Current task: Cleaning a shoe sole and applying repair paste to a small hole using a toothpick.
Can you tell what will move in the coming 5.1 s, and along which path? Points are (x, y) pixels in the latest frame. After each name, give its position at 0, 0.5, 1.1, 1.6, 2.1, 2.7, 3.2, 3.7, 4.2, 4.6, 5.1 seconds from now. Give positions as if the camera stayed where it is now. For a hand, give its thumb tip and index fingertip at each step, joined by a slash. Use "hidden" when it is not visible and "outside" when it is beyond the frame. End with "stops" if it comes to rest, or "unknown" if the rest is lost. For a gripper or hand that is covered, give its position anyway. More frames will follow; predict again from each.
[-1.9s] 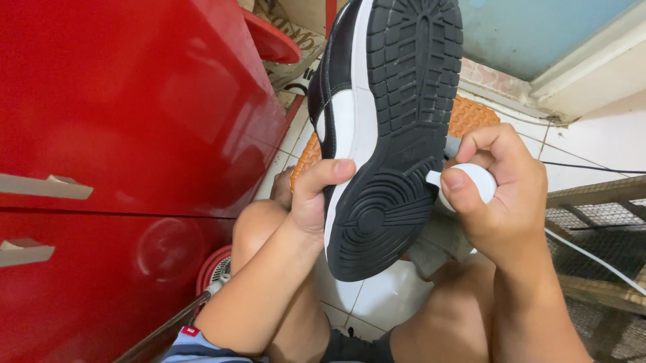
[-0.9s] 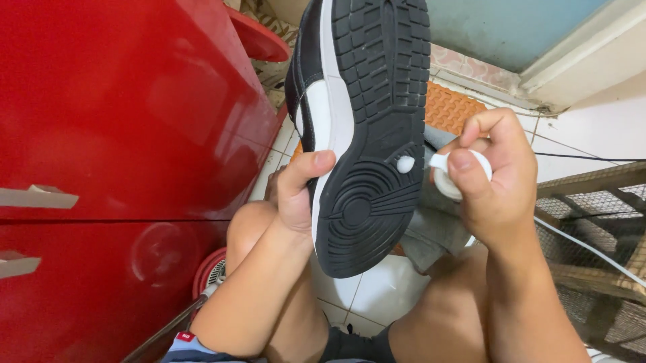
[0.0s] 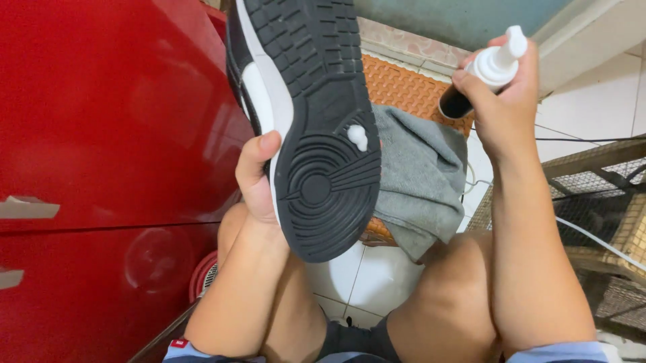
black and white sneaker: (311, 109) (277, 97) (286, 102) (276, 101) (292, 118) (278, 133) (270, 131) (268, 127) (272, 129) stops
black foam bottle with white pump: (482, 77) (430, 88) (416, 75) stops
thin white toothpick tool: hidden hidden hidden (375, 128) (410, 139) (351, 172) (343, 152) (340, 143) (330, 149) (336, 147) (336, 160)
left hand: (272, 141)/(309, 122) (239, 127)/(282, 108) (254, 142)/(282, 121) (246, 140)/(274, 118) (241, 129)/(271, 124) (253, 159)/(281, 153) (246, 156)/(275, 146) (245, 156)/(274, 146) (246, 159)/(275, 148) stops
right hand: (464, 80)/(493, 48) (442, 93)/(472, 82) (340, 172)/(353, 175) (382, 150)/(368, 120) (422, 145)/(419, 130) (386, 183)/(367, 165) (378, 174)/(359, 152) (373, 163)/(356, 144) (360, 167)/(345, 145) (366, 169)/(352, 149) (367, 175)/(349, 159)

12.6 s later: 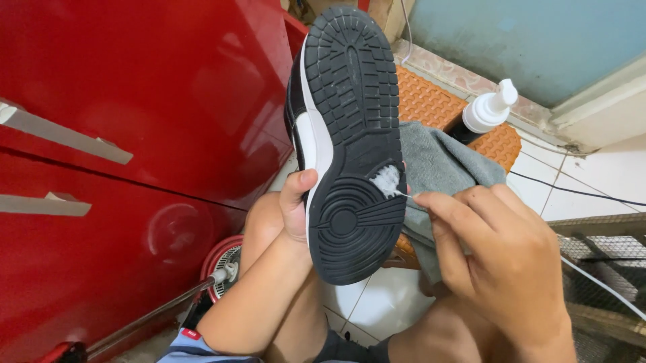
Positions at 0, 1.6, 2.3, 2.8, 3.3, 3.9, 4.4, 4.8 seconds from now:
right hand: (443, 223)/(424, 201) (433, 221)/(414, 196) (434, 219)/(418, 196) (434, 220)/(419, 200) (431, 222)/(412, 195) stops

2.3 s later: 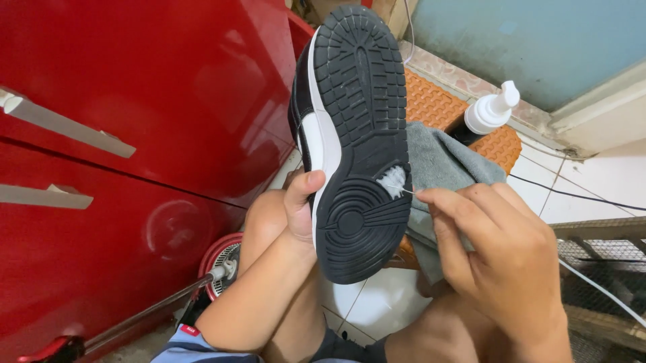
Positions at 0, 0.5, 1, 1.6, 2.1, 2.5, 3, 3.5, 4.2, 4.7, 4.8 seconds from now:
black and white sneaker: (352, 143) (350, 144) (350, 144) (346, 142) (346, 142) (349, 143) (348, 143) (347, 145) (339, 138) (345, 139) (344, 138)

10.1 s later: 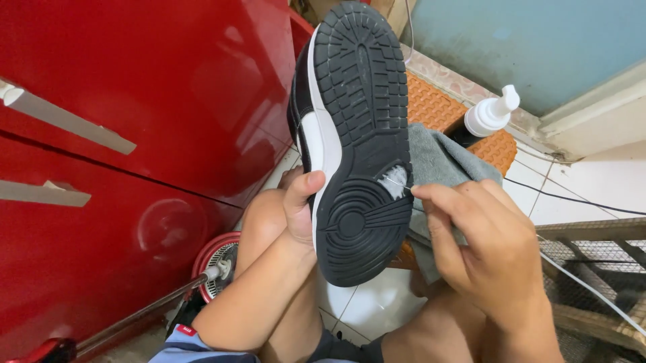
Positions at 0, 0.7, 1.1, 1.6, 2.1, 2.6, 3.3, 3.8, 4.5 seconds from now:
black and white sneaker: (353, 143) (344, 140) (347, 142) (336, 135) (343, 139) (348, 139) stops
right hand: (433, 214)/(418, 192) (436, 220)/(423, 198) (435, 216)/(421, 195) (442, 224)/(426, 202) (434, 216)/(419, 193) (434, 210)/(419, 188) (437, 213)/(422, 190) stops

